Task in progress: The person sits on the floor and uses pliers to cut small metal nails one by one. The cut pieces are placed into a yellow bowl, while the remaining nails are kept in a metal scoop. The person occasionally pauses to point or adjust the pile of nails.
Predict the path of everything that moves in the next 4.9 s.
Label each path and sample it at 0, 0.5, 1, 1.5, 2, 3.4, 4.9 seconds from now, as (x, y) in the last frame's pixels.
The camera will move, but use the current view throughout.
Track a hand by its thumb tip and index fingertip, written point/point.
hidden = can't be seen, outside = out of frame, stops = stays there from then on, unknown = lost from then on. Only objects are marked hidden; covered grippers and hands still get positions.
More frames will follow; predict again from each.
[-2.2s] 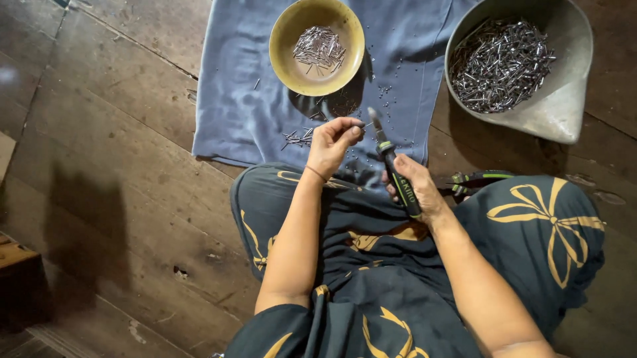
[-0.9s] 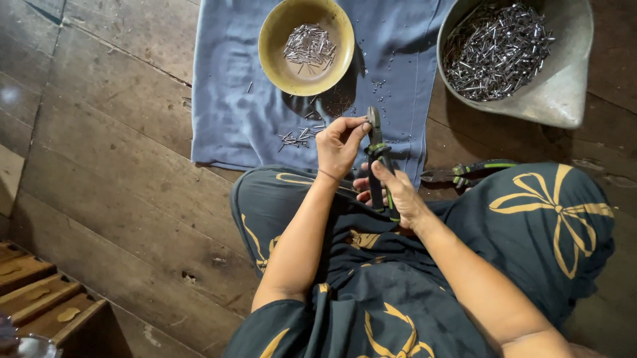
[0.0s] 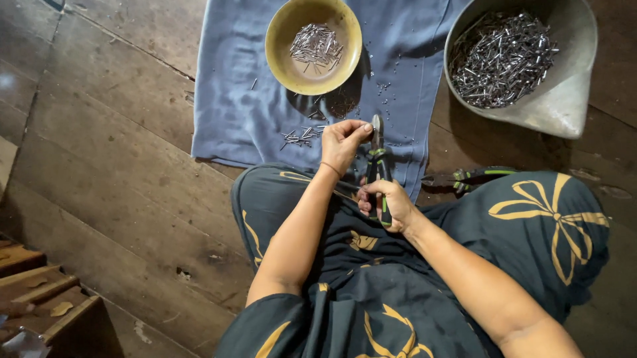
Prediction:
black and green cutting pliers: (378, 167) (376, 158) (376, 160) (371, 160) (436, 147) outside (559, 124)
metal scoop of nails: (521, 62) (521, 62) (521, 62) (521, 62) (521, 62) (624, 77) outside
blue cloth: (318, 70) (318, 70) (318, 70) (318, 70) (318, 70) (326, 56) (407, 54)
left hand: (372, 125)/(371, 125) (367, 118)/(366, 116) (369, 121)/(370, 120) (363, 119)/(365, 117) (305, 60)/(302, 58) (443, 41)/(441, 8) (226, 166)/(199, 157)
right hand: (362, 186)/(361, 184) (385, 150)/(355, 160) (360, 164)/(355, 178) (355, 173)/(356, 182) (407, 167)/(413, 163) (623, 157)/(616, 162) (512, 137)/(544, 144)

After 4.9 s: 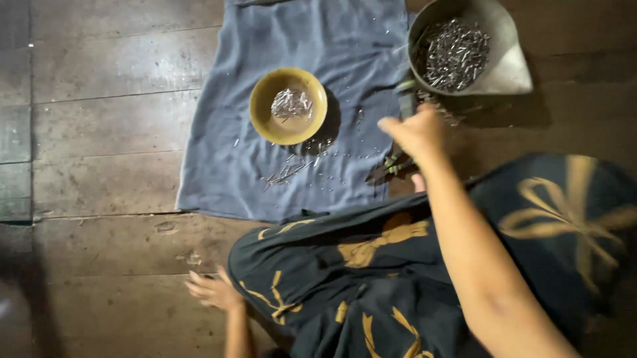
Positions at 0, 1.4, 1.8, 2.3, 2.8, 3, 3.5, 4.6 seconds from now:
black and green cutting pliers: (407, 99) (387, 159) (355, 192) (325, 224) (332, 213) (338, 206) (354, 175) (347, 159)
small metal nail: hidden hidden hidden hidden hidden hidden (302, 164) (324, 137)
left hand: (217, 268)/(191, 273) (242, 281)/(217, 275) (228, 279)/(211, 272) (189, 267)/(166, 270) (292, 171)/(297, 170) (295, 170)/(299, 171) (308, 165)/(308, 160) (319, 137)/(309, 128)
right hand: (386, 124)/(412, 116) (366, 180)/(407, 169) (345, 210)/(376, 200) (310, 245)/(349, 239) (320, 234)/(353, 232) (328, 223)/(356, 223) (337, 191)/(367, 194) (354, 164)/(351, 158)

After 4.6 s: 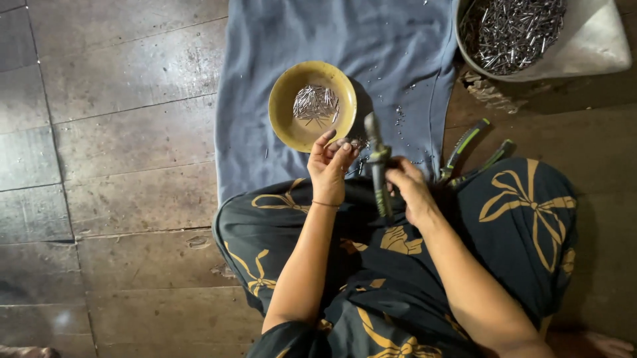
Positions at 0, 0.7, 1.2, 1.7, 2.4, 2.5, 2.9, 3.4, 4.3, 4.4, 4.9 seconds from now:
black and green cutting pliers: (379, 165) (361, 177) (364, 177) (363, 178) (371, 187) (370, 187) (370, 188) (383, 176) (402, 160) (400, 162) (394, 161)
small metal nail: (351, 143) (343, 143) (349, 138) (356, 141) (365, 147) (365, 147) (359, 149) hidden hidden hidden hidden
left hand: (345, 145)/(333, 133) (339, 147)/(328, 140) (347, 143)/(345, 138) (354, 144)/(353, 143) (360, 149)/(362, 149) (360, 149)/(362, 150) (356, 150)/(358, 151) (254, 146)/(256, 153) (320, 163)/(324, 163) (323, 164)/(326, 165) (326, 164)/(328, 164)
right hand: (388, 171)/(384, 164) (369, 166)/(355, 183) (368, 166)/(349, 187) (347, 167)/(353, 197) (342, 203)/(358, 207) (343, 203)/(359, 205) (349, 208)/(355, 207) (364, 188)/(362, 188) (382, 168)/(386, 171) (381, 170)/(384, 172) (373, 176)/(375, 174)

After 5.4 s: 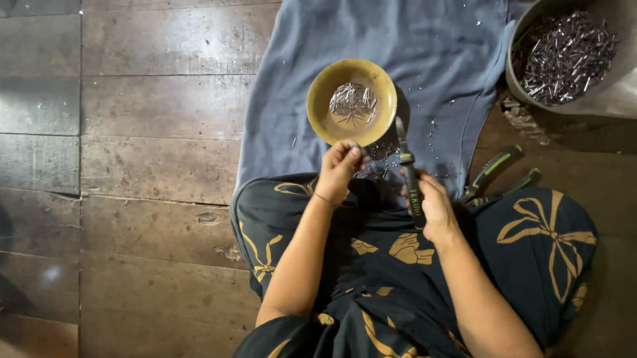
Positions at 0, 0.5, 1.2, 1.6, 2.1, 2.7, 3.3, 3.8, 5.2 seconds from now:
black and green cutting pliers: (409, 170) (420, 170) (391, 181) (398, 173) (390, 177) (388, 179) (397, 174) (393, 180) (387, 186)
small metal nail: (360, 150) (375, 149) (367, 142) (376, 138) (374, 141) (374, 138) (382, 138) (391, 142) (382, 143)
left hand: (359, 151)/(361, 149) (372, 150)/(374, 146) (371, 146)/(361, 122) (372, 141)/(368, 125) (376, 145)/(375, 139) (375, 140)/(374, 138) (384, 143)/(380, 133) (389, 145)/(387, 143) (379, 143)/(381, 145)
right hand: (416, 181)/(404, 175) (424, 178)/(418, 169) (399, 185)/(403, 179) (409, 170)/(383, 183) (394, 184)/(389, 173) (395, 186)/(393, 175) (407, 175)/(383, 190) (404, 172)/(379, 193) (372, 203)/(369, 203)

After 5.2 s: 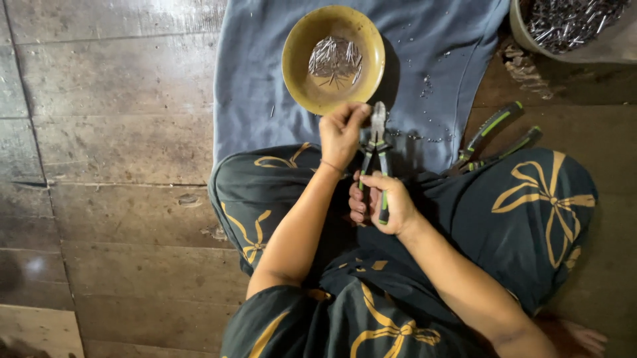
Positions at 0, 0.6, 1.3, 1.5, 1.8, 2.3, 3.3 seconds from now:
black and green cutting pliers: (376, 157) (437, 135) (392, 146) (387, 150) (390, 147) (392, 145) (386, 156)
small metal nail: hidden hidden (358, 105) (359, 104) (367, 106) (375, 104) (383, 110)
left hand: (365, 108)/(368, 110) (369, 141)/(366, 141) (357, 108)/(351, 95) (358, 107)/(348, 86) (367, 112)/(357, 89) (379, 109)/(374, 98) (379, 113)/(380, 117)
right hand: (360, 177)/(358, 176) (412, 149)/(410, 147) (405, 156)/(398, 143) (397, 158)/(395, 145) (404, 141)/(393, 150) (406, 141)/(384, 164) (364, 171)/(362, 177)

